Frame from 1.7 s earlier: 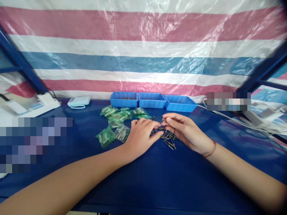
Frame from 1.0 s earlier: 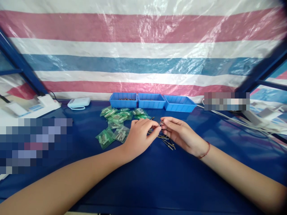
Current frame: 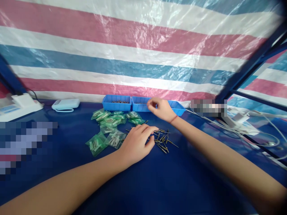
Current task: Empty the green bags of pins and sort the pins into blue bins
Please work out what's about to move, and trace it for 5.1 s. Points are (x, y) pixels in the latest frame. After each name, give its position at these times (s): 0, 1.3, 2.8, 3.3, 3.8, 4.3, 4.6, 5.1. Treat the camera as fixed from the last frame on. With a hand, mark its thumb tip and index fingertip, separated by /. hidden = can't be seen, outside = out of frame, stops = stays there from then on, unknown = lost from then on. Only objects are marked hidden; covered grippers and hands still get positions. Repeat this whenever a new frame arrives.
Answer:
metal pin: hidden hidden hidden hidden (150, 122) (153, 122) (153, 122) (158, 102)
left hand: (152, 136)/(158, 132) (154, 130)/(154, 128) (153, 137)/(158, 129) (150, 133)/(153, 128) (150, 126)/(151, 124) (149, 124)/(150, 126) (148, 124)/(150, 126) (150, 131)/(154, 128)
right hand: (149, 107)/(147, 106) (155, 129)/(152, 130) (152, 102)/(151, 97) (148, 135)/(146, 137) (153, 125)/(151, 125) (158, 119)/(158, 122) (157, 121)/(157, 122) (158, 100)/(158, 100)

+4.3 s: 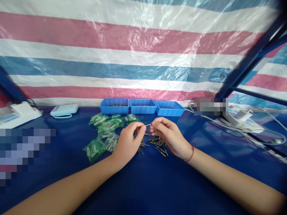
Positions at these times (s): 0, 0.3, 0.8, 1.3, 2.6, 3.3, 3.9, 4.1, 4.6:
metal pin: (148, 125) (148, 125) (153, 104) hidden hidden hidden hidden hidden hidden
left hand: (144, 127)/(146, 129) (144, 128)/(146, 130) (147, 134)/(150, 131) (146, 136)/(151, 134) (149, 132)/(150, 131) (147, 132)/(149, 132) (151, 143)/(154, 141) (150, 141)/(153, 142) (149, 140)/(150, 143)
right hand: (152, 122)/(153, 125) (152, 124)/(153, 125) (153, 102)/(153, 103) (150, 122)/(147, 124) (153, 133)/(149, 133) (155, 127)/(153, 126) (144, 100)/(142, 98) (146, 108)/(144, 105) (157, 139)/(153, 140)

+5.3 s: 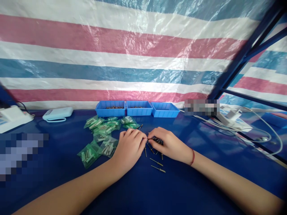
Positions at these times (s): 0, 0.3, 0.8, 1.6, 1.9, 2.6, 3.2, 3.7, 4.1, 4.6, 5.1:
metal pin: (148, 139) (149, 135) (149, 132) (152, 119) (146, 100) hidden hidden hidden hidden hidden hidden
metal pin: hidden hidden hidden hidden hidden hidden hidden (150, 134) (148, 128) (142, 99) hidden
left hand: (146, 139)/(147, 141) (146, 137)/(147, 138) (145, 135)/(146, 136) (156, 154)/(154, 145) (158, 164)/(155, 160) (158, 164)/(156, 163) (149, 139)/(149, 142) (147, 136)/(145, 141) (147, 137)/(145, 135) (156, 157)/(156, 156) (152, 152)/(150, 155)
right hand: (151, 141)/(148, 142) (151, 137)/(148, 137) (152, 132)/(151, 132) (156, 117)/(156, 119) (149, 99)/(148, 101) (150, 134)/(150, 139) (148, 137)/(149, 142) (150, 129)/(154, 141) (153, 124)/(156, 133) (144, 101)/(142, 101) (149, 130)/(147, 132)

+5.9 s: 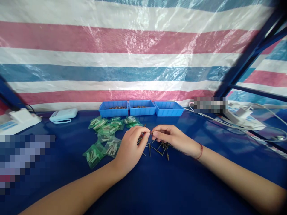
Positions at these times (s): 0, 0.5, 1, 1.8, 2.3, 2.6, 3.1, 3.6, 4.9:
metal pin: (151, 133) (152, 131) (158, 113) hidden hidden hidden hidden hidden hidden
left hand: (148, 134)/(150, 134) (148, 134)/(151, 134) (159, 154)/(161, 150) (154, 145)/(154, 147) (148, 135)/(149, 136) (148, 136)/(150, 137) (149, 135)/(152, 131) (151, 136)/(151, 130) (157, 149)/(155, 151)
right hand: (153, 134)/(151, 136) (155, 132)/(153, 131) (161, 112)/(161, 111) (145, 106)/(142, 105) (151, 134)/(150, 140) (152, 132)/(151, 137) (153, 133)/(152, 137) (157, 127)/(156, 130) (161, 143)/(157, 142)

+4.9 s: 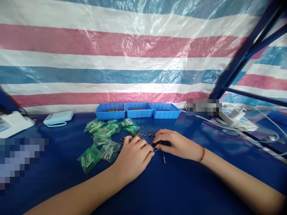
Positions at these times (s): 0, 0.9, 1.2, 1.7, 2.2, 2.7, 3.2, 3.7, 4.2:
metal pin: hidden (153, 137) (154, 139) (153, 137) (160, 127) hidden hidden hidden hidden
left hand: (153, 152)/(152, 154) (153, 148)/(153, 142) (149, 142)/(149, 145) (148, 142)/(149, 146) (152, 148)/(151, 138) (151, 150)/(152, 153) (146, 144)/(146, 147) (148, 141)/(150, 142) (148, 141)/(152, 141)
right hand: (158, 146)/(153, 145) (158, 138)/(154, 137) (158, 137)/(156, 136) (157, 139)/(155, 136) (159, 129)/(157, 128) (140, 105)/(137, 102) (155, 152)/(150, 148) (155, 140)/(151, 142) (155, 139)/(152, 139)

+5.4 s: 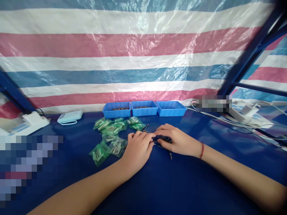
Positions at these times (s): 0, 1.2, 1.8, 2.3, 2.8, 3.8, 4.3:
metal pin: hidden hidden hidden (160, 132) (158, 132) (156, 99) hidden
left hand: (152, 142)/(156, 139) (152, 135)/(155, 137) (155, 144)/(156, 142) (151, 140)/(155, 139) (156, 139)/(156, 133) (153, 139)/(156, 132) (153, 140)/(158, 139)
right hand: (160, 140)/(154, 139) (159, 134)/(157, 132) (152, 102)/(151, 100) (166, 132)/(162, 129) (165, 133)/(162, 135) (156, 101)/(153, 101) (161, 139)/(157, 132)

